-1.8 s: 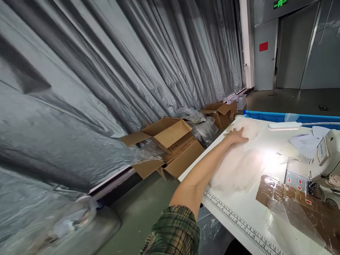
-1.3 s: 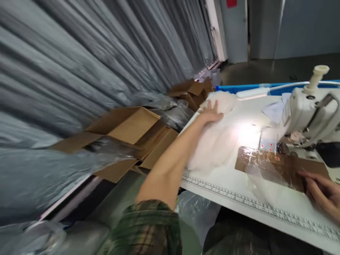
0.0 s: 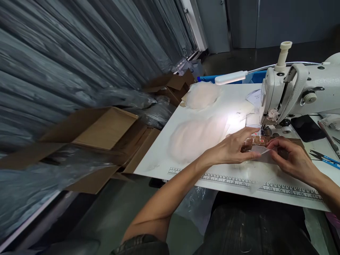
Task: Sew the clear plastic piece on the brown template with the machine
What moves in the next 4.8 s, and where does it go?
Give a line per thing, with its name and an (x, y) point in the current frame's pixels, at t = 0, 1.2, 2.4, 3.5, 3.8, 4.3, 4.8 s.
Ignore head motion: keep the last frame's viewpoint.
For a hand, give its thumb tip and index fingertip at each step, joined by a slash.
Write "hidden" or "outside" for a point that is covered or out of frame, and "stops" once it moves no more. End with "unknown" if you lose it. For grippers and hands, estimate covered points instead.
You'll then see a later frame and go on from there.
clear sheer plastic piece: (256, 147) (255, 148) (247, 143) (251, 142) stops
left hand: (261, 156)/(264, 133) (252, 144)/(255, 144) (254, 127)/(253, 125) (253, 147)/(251, 148) (252, 146)/(249, 149) (252, 149)/(252, 149) (252, 149)/(252, 150)
right hand: (270, 150)/(268, 151) (274, 140)/(272, 141) (260, 142)/(263, 142) (270, 143)/(261, 139) (265, 144)/(256, 137) (270, 145)/(260, 141) (270, 145)/(260, 141)

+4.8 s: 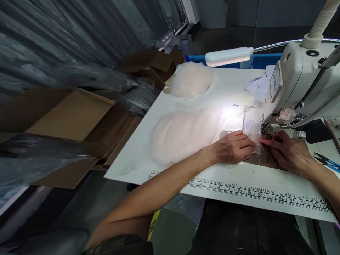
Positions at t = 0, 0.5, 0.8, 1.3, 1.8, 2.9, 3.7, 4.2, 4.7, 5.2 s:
clear sheer plastic piece: (251, 142) (251, 143) (252, 143) (250, 143) (251, 143) (254, 133) (254, 134) (254, 134) (254, 135) (254, 131)
left hand: (252, 151)/(252, 152) (253, 150)/(250, 150) (254, 151)/(252, 151) (255, 163)/(256, 137) (254, 163)/(254, 141) (259, 139)/(259, 130) (259, 142)/(260, 130) (259, 142)/(260, 131) (260, 142)/(261, 130) (258, 142)/(255, 140)
right hand: (271, 147)/(260, 140) (277, 141)/(267, 132) (276, 143)/(265, 135) (270, 155)/(257, 149) (269, 155)/(257, 149) (270, 149)/(258, 143) stops

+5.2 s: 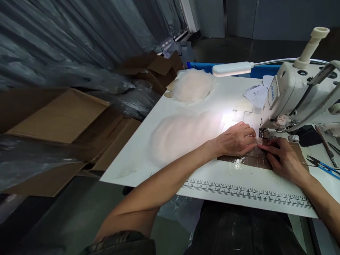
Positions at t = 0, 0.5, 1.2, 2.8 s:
clear sheer plastic piece: (253, 135) (254, 139) (254, 132) (251, 123)
left hand: (256, 145)/(254, 143) (254, 154)/(256, 153) (253, 156)/(252, 154) (256, 151)/(257, 136)
right hand: (268, 152)/(257, 147) (269, 152)/(258, 146) (267, 151)/(258, 145) (274, 135)/(273, 142)

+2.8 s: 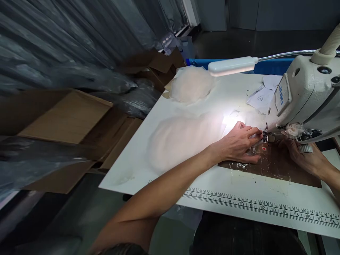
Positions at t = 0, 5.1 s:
left hand: (260, 157)/(261, 140) (251, 142)/(249, 130)

